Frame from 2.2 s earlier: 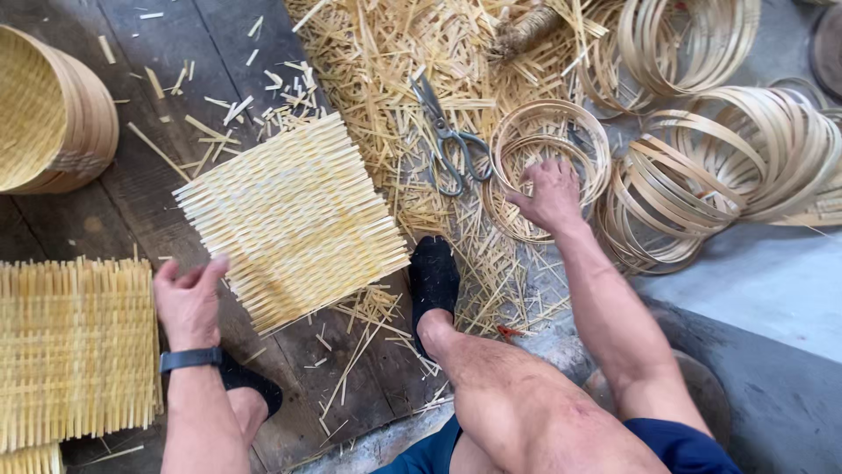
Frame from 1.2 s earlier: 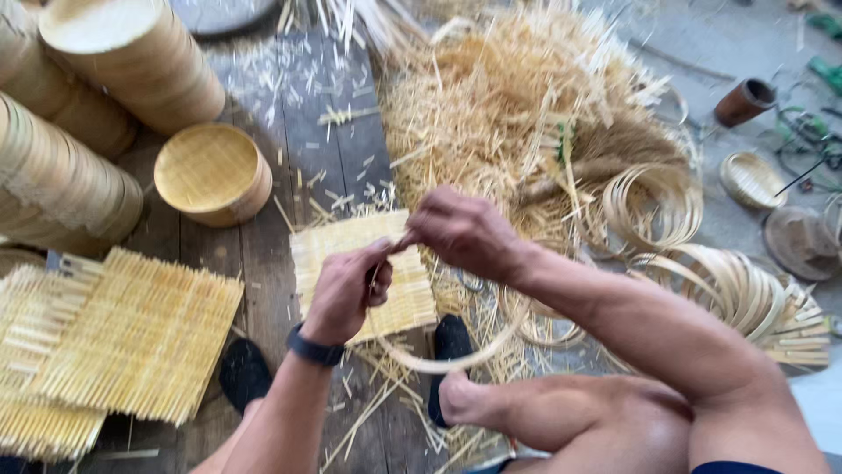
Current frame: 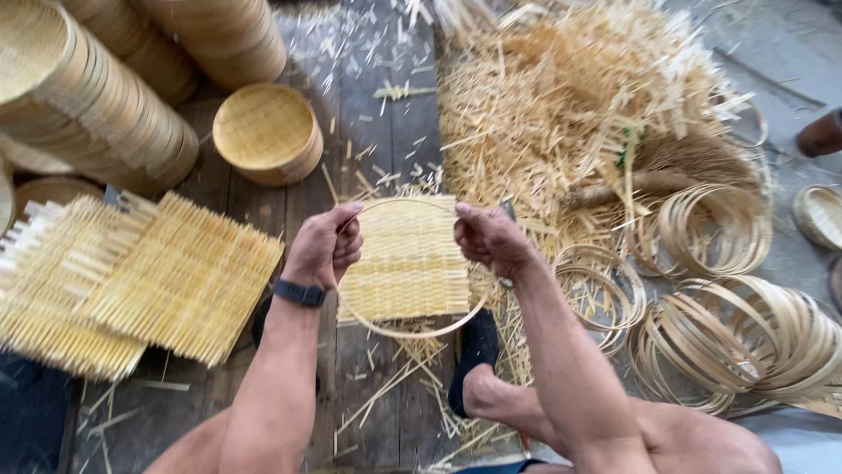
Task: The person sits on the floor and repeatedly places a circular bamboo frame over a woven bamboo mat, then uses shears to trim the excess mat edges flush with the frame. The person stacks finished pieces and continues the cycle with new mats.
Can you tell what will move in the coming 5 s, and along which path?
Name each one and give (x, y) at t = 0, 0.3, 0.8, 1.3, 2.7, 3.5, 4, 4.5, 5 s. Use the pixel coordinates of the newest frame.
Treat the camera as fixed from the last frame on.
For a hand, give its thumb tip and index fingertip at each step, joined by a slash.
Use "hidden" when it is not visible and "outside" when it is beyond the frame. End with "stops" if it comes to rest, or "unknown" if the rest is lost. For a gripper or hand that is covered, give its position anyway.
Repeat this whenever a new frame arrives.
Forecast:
bamboo hoop: (412, 267) (398, 242) (388, 227) (389, 247) (394, 242) (393, 250) (394, 225) (384, 254) (391, 252)
woven bamboo mat: (401, 261) (401, 261) (401, 261) (401, 261) (392, 234) (392, 246) (395, 223) (388, 246) (395, 247)
metal shears: (509, 217) (509, 217) (509, 217) (509, 217) (509, 217) (509, 217) (509, 217) (500, 241) (499, 255)
left hand: (352, 206)/(344, 229) (322, 203)/(336, 225) (318, 213)/(330, 223) (339, 253)/(332, 247) (385, 191)/(382, 188) (379, 196)/(375, 212) (398, 228)/(384, 203) (397, 277)/(354, 234) (416, 274)/(398, 219)
right hand: (462, 204)/(459, 235) (477, 206)/(462, 231) (446, 224)/(447, 214) (436, 237)/(440, 230) (368, 288)/(363, 238) (405, 203)/(400, 209) (536, 228)/(551, 245) (497, 274)/(521, 257) (487, 279)/(500, 282)

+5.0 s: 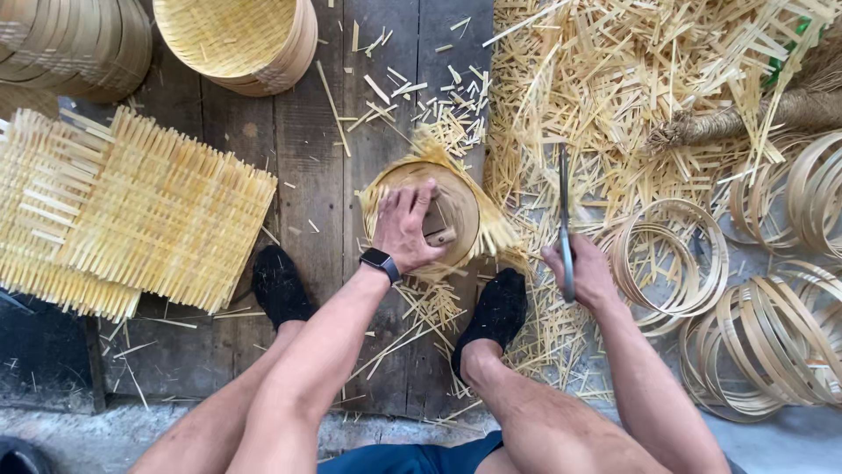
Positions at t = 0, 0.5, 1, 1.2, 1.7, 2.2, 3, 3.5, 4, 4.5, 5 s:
bamboo hoop: (424, 216) (432, 215) (438, 215) (443, 218) (440, 223) (433, 227) (429, 223) (435, 226) stops
woven bamboo mat: (428, 213) (435, 216) (438, 218) (443, 220) (440, 225) (433, 227) (426, 223) (432, 226) stops
metal shears: (564, 226) (512, 216) (530, 203) (518, 192) (522, 205) (515, 203) (516, 209) (522, 204) (502, 201) (502, 197) (508, 203)
round wooden mold with handle: (425, 216) (433, 214) (441, 217) (446, 218) (442, 224) (436, 228) (432, 226) (436, 227) stops
left hand: (452, 243)/(435, 175) (465, 239)/(425, 176) (453, 254)/(452, 181) (452, 256)/(461, 184) (459, 260)/(466, 192) (470, 250)/(455, 196) (462, 241)/(404, 190) (460, 250)/(416, 187) (446, 270)/(449, 198) (462, 255)/(433, 191) (440, 269)/(457, 203)
right hand: (542, 252)/(558, 254) (529, 236)/(548, 228) (539, 207)/(561, 208) (516, 214)/(555, 187) (543, 209)/(555, 191) (550, 210)/(556, 215) (523, 229)/(537, 213) (537, 211)/(553, 207) (518, 221)/(544, 192) (523, 218)/(544, 196) (534, 206)/(544, 202)

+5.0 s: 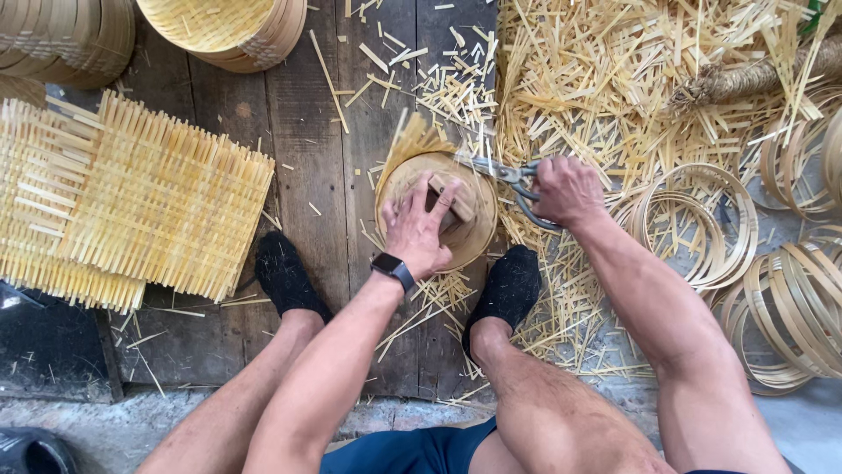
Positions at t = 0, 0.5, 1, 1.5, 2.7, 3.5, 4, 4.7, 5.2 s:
bamboo hoop: (437, 211) (434, 211) (439, 210) (440, 215) (451, 212) (438, 223) (435, 217) (449, 196) (397, 183)
woven bamboo mat: (437, 208) (434, 211) (439, 210) (440, 215) (451, 212) (438, 223) (435, 217) (449, 196) (397, 183)
metal shears: (513, 176) (520, 176) (526, 175) (512, 174) (591, 132) stops
round wooden mold with handle: (438, 209) (435, 211) (439, 210) (440, 216) (438, 223) (432, 228) (436, 216) (464, 202) (566, 164)
left hand: (444, 248)/(459, 179) (471, 234)/(458, 178) (458, 247)/(474, 200) (452, 254)/(478, 216) (463, 162)/(455, 158) (386, 201)/(379, 198) (408, 253)/(413, 248) (423, 214)/(420, 185) (344, 150)/(338, 150)
right hand: (540, 179)/(551, 174) (548, 176)/(560, 175) (545, 178)/(561, 165) (526, 188)/(551, 163) (490, 207)/(495, 209) (490, 224)/(490, 225) (485, 236)/(481, 236) (450, 229)/(485, 187) (564, 185)/(613, 155)

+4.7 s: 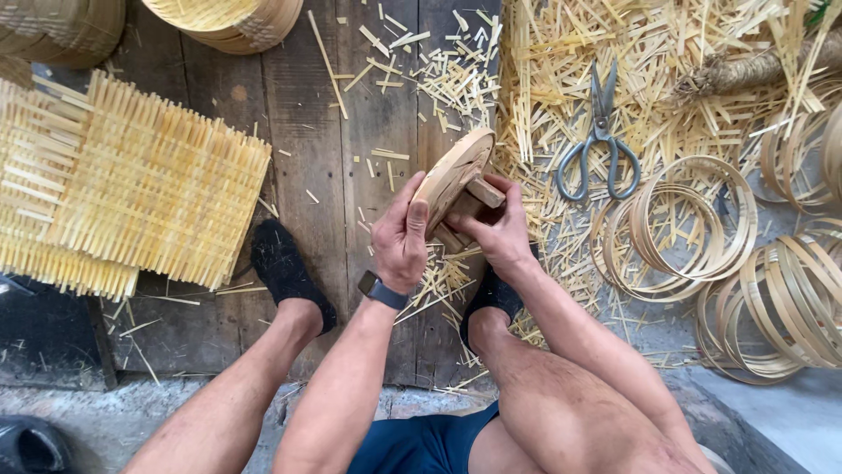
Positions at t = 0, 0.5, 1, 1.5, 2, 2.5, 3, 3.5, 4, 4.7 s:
bamboo hoop: (450, 182) (395, 172) (430, 118) outside outside stops
woven bamboo mat: (450, 182) (395, 172) (430, 118) outside outside stops
round wooden mold with handle: (463, 191) (567, 153) (566, 170) (562, 178) (537, 167) (430, 181) (426, 177) (426, 177) (426, 177) hidden
woven bamboo mat: (155, 180) (155, 180) (155, 180) (155, 180) (155, 180) (155, 180) (136, 181) (143, 184) (8, 165) (422, 171)
left hand: (422, 201)/(419, 172) (340, 135)/(333, 136) (403, 192)/(416, 174) (220, 14)/outside (372, 107)/(341, 76) (310, 180)/(286, 152) (213, 222)/(168, 190) (223, 225)/(178, 192) (108, 203)/(59, 174) (361, 190)/(336, 175)
right hand: (449, 217)/(484, 175) (564, 174)/(614, 144) (551, 179)/(596, 143) (549, 187)/(597, 148) (557, 175)/(568, 139) (478, 187)/(469, 182) (498, 201)/(485, 205) (503, 204)/(490, 209) (506, 203)/(493, 205) (477, 180)/(489, 164)

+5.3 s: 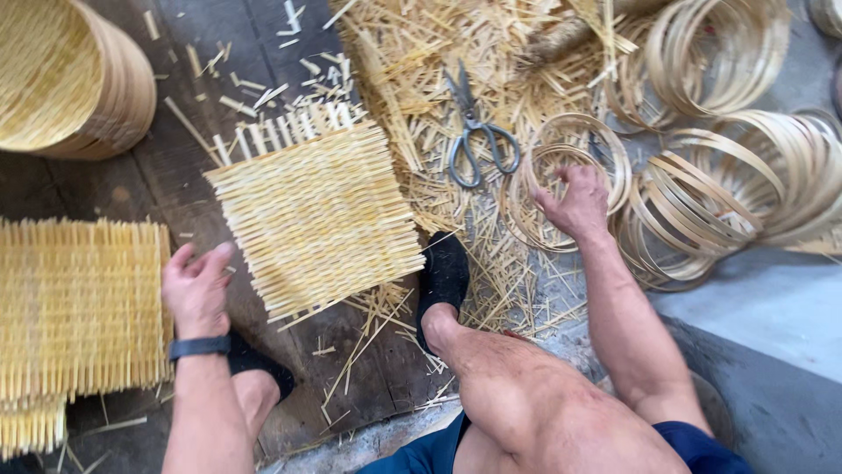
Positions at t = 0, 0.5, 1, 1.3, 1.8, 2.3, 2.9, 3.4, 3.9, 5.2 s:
bamboo hoop: (576, 167) (592, 169) (386, 271) (310, 282) (278, 232) (304, 226) (317, 240) (317, 243) (297, 230) (313, 208)
left hand: (227, 251)/(191, 246) (159, 257)/(112, 255) (254, 202)/(294, 215) (208, 221)/(234, 250) (189, 233)/(212, 233) (256, 240)/(243, 231) (273, 258)/(262, 253) (271, 258)/(261, 253) (277, 165)/(275, 157) (278, 141)/(282, 159)
right hand: (538, 193)/(557, 177) (576, 202)/(582, 199) (469, 103)/(443, 144) (390, 131)/(398, 179) (374, 179)/(371, 166) (374, 193)/(378, 183) (380, 196)/(382, 187) (383, 199)/(389, 188) (309, 300)/(281, 246) (334, 136)/(340, 166)

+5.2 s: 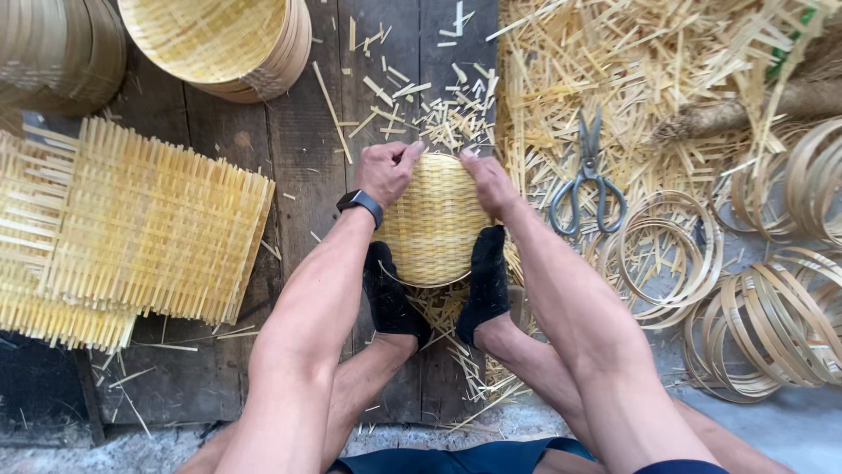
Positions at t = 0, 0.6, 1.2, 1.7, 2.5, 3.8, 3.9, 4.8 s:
metal shears: (588, 175) (588, 175) (588, 199) (616, 213) (521, 217) (535, 200) (535, 204) (521, 198)
round wooden mold with handle: hidden (417, 241) (424, 223) (433, 222) (449, 220) (461, 227) (464, 229) (454, 230)
woven bamboo mat: (434, 219) (414, 223) (423, 215) (430, 218) (448, 215) (449, 224) (452, 226) (443, 230)
bamboo hoop: (434, 220) (417, 247) (424, 227) (433, 224) (448, 221) (459, 227) (462, 229) (454, 231)
left hand: (420, 145)/(413, 161) (394, 284)/(416, 275) (441, 235)/(409, 179) (441, 248)/(455, 196) (487, 231)/(441, 189) (475, 260)/(467, 187) (478, 245)/(450, 167) (493, 243)/(429, 196)
right hand: (468, 154)/(456, 180) (585, 242)/(593, 236) (566, 236)/(572, 240) (575, 235)/(564, 246) (539, 241)/(561, 228) (562, 201)/(574, 205) (560, 208)/(576, 206) (529, 213)/(561, 191)

